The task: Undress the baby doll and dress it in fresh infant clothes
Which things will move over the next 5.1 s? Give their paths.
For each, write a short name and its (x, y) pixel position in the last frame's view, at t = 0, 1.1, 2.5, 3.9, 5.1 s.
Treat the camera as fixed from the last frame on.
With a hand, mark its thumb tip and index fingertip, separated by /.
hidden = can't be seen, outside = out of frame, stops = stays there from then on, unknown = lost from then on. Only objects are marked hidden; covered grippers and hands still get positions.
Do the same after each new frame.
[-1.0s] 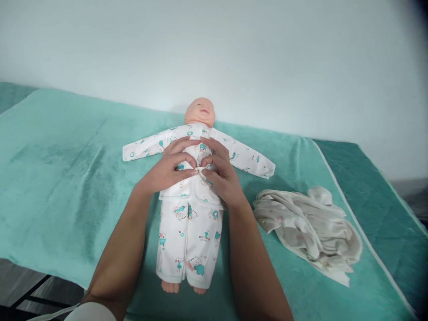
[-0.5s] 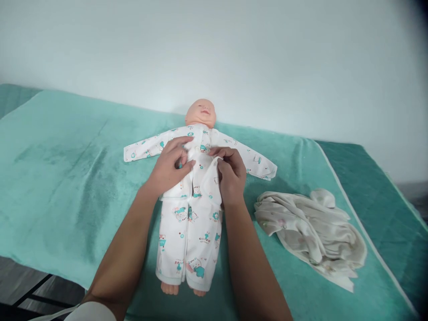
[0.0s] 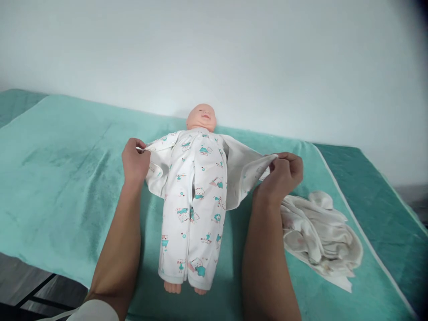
baby doll: (198, 166) (198, 166) (199, 170) (201, 175) (200, 168)
white baby shirt with teal print: (233, 168) (163, 164) (155, 167) (153, 169) (172, 170)
left hand: (146, 156)/(147, 149) (157, 148)/(162, 135) (160, 151)/(164, 138) (152, 152)/(157, 139) (158, 155)/(164, 135)
right hand: (273, 161)/(274, 159) (229, 158)/(221, 142) (173, 149)/(168, 142) (159, 146)/(159, 143) (235, 158)/(229, 144)

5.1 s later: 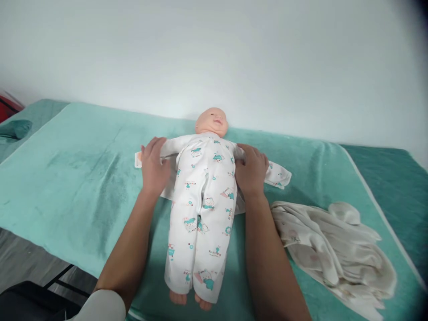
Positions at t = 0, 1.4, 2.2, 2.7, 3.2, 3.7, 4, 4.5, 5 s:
baby doll: (205, 171) (196, 167) (188, 166) (192, 168) stops
white baby shirt with teal print: (171, 177) (239, 177) (237, 180) (242, 183) stops
white baby pants with teal print: (201, 214) (201, 214) (201, 214) (192, 210) (190, 213) (190, 217) (189, 221) (192, 220) (190, 229)
left hand: (162, 159)/(167, 139) (233, 157)/(234, 159) (223, 143)/(230, 142) (195, 141)/(194, 135) (211, 147)/(198, 155) (210, 149)/(198, 160) (201, 150)/(190, 163) (175, 160)/(165, 176) (163, 178)/(158, 190)
right hand: (242, 162)/(236, 146) (250, 157)/(245, 151) (269, 158)/(270, 149) (236, 149)/(235, 142) (197, 167)/(208, 143) (195, 170)/(202, 161) (200, 166)/(216, 178) (212, 170)/(231, 181) (217, 181)/(228, 194)

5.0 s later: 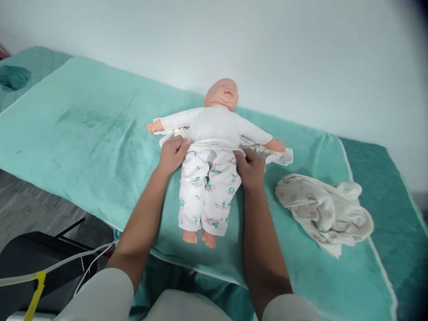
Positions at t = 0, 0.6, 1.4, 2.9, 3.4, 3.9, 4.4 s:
white baby pants with teal print: (208, 187) (207, 192) (206, 203) (205, 201) (200, 244) outside hidden
left hand: (191, 138)/(180, 153) (197, 161)/(184, 161) (198, 190)/(184, 179) (194, 220)/(195, 192) (176, 259)/(193, 230) unknown
right hand: (235, 150)/(242, 163) (221, 173)/(235, 168) (217, 200)/(229, 192) (202, 220)/(220, 205) (215, 270)/(222, 254) unknown

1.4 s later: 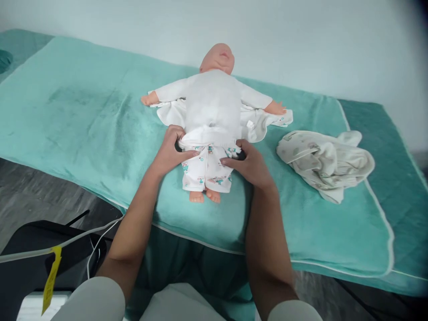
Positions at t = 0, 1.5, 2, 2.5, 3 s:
white baby pants with teal print: (208, 162) (205, 160) (203, 189) (223, 199) hidden
left hand: (199, 152)/(184, 143) (197, 185)/(196, 154) (183, 209)/(198, 183) unknown
right hand: (219, 160)/(231, 153) (205, 183)/(222, 166) (223, 208)/(228, 200) unknown

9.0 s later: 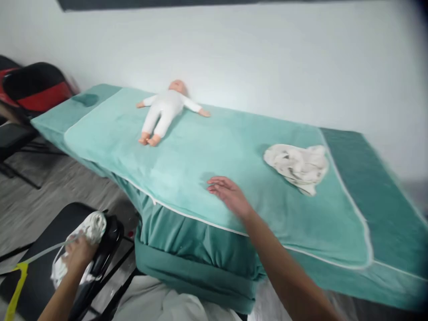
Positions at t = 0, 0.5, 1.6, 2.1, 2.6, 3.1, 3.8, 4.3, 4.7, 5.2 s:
white baby shirt with teal print: (79, 248) (94, 226) stops
white baby pants with teal print: (90, 231) (99, 220) stops
cream baby shirt: (302, 165) (302, 165) (312, 147) (282, 148) (283, 143) (267, 149) (255, 106) (282, 139) (233, 153) (239, 127)
cream baby pants: (282, 160) (282, 160) (289, 159) (266, 163) (255, 165) (311, 188) (281, 185) (310, 190) (321, 187) (321, 187)
left hand: (97, 238)/(84, 230) (158, 219)/(159, 201) (277, 146)/(277, 147) (251, 139)/(260, 146) (252, 144)/(247, 140) (240, 138)/(233, 133) (219, 110)/(223, 112) (219, 114)/(241, 116) (228, 116)/(234, 108) (216, 108)/(220, 100)
right hand: (215, 186)/(213, 181) (284, 178)/(289, 172) (284, 173)/(291, 166) (291, 171)/(296, 170) (263, 162)/(273, 152) (344, 179)/(361, 174) (276, 191)/(277, 177) (292, 188)/(294, 175) (247, 153)/(251, 136) (268, 105)/(260, 104)

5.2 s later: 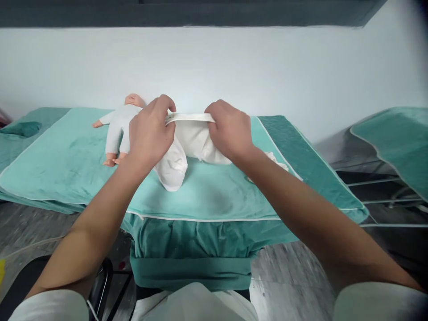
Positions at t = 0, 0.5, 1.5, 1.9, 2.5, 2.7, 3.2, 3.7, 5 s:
cream baby shirt: (191, 143) (195, 147) (192, 157) (193, 154) (191, 155) (191, 155) (196, 154) (200, 154) (196, 155)
left hand: (171, 124)/(172, 117) (152, 120)/(142, 118) (180, 143)/(173, 136) (182, 139)/(176, 135) (181, 149)/(175, 142) (180, 152)/(176, 146) (174, 156)/(178, 154) (173, 157)/(178, 154) (153, 157)/(149, 150)
right hand: (212, 114)/(207, 114) (252, 123)/(242, 122) (200, 144)/(208, 134) (200, 140)/(207, 134) (196, 146)/(200, 139) (196, 150)/(200, 141) (234, 150)/(241, 146) (252, 138)/(254, 133) (173, 151)/(177, 143)

